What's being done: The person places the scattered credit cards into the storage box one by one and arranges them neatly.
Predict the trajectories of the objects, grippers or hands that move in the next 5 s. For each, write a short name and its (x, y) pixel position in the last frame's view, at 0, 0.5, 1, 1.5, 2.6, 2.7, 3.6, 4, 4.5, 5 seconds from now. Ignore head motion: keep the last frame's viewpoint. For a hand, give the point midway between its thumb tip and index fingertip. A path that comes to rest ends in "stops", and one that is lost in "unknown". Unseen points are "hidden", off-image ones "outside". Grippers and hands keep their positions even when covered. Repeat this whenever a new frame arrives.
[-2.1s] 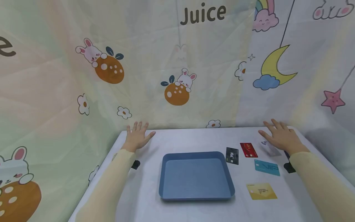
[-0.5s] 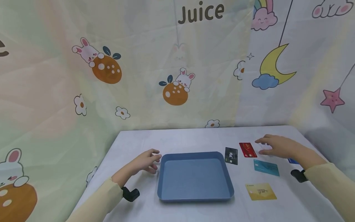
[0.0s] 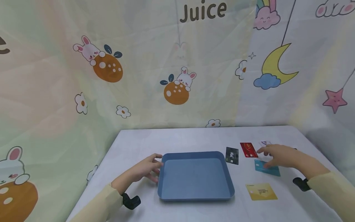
teal VIP card: (267, 168) (267, 168) (267, 169) (267, 169) (266, 168) (266, 168) (257, 162) (251, 160) (242, 157) (232, 157)
right hand: (263, 162) (265, 170) (265, 170) (264, 171) (264, 172) (264, 171) (257, 166) (251, 162) (243, 160) (232, 159)

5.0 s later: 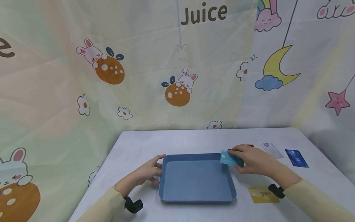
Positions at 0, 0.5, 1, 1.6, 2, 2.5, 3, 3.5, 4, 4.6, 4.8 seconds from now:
teal VIP card: (233, 158) (222, 157) (213, 159) (206, 162) (202, 163) (194, 165) (189, 165) (186, 168) (184, 169) (184, 176) (184, 177)
right hand: (234, 161) (224, 160) (214, 162) (207, 165) (203, 166) (195, 167) (190, 168) (187, 171) (187, 175) (187, 181) (187, 183)

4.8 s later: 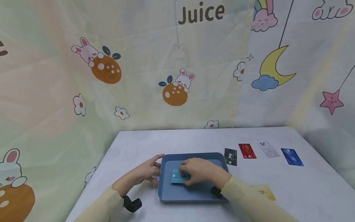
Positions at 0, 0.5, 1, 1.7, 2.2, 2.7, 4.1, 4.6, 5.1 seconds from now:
teal VIP card: (181, 177) (181, 181) (180, 183) (176, 188) (175, 191) stops
right hand: (185, 182) (185, 186) (183, 188) (179, 191) (175, 193) (175, 194) (184, 179) (195, 172) (205, 167)

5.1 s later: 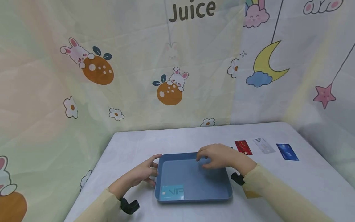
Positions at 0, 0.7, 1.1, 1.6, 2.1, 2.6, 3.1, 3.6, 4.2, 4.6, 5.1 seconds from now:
right hand: (201, 166) (216, 161) (224, 159) (235, 160) (245, 158) (254, 158) (264, 157) (271, 157) (278, 153) (289, 157) (293, 157)

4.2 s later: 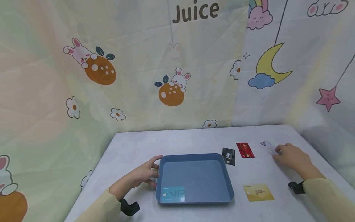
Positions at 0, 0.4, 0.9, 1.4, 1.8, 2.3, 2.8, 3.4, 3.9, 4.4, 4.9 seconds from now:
dark blue card: (289, 152) (289, 151) (292, 151) (295, 154) (294, 154) (293, 153) (290, 153) (281, 149) (274, 146) (262, 142) (255, 141)
right hand: (280, 156) (292, 159) (296, 160) (303, 160) (302, 159) (301, 159) (298, 160) (291, 156) (283, 152) (270, 148) (262, 146)

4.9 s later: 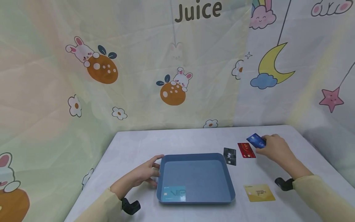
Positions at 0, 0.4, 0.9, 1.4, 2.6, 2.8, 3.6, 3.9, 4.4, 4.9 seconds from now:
dark blue card: (257, 141) (252, 141) (243, 142) (236, 142) (224, 147) (223, 148) (211, 152) (208, 155) (202, 159) (195, 165)
right hand: (264, 147) (258, 146) (249, 145) (241, 146) (229, 151) (227, 151) (214, 155) (210, 158) (205, 164) (199, 170)

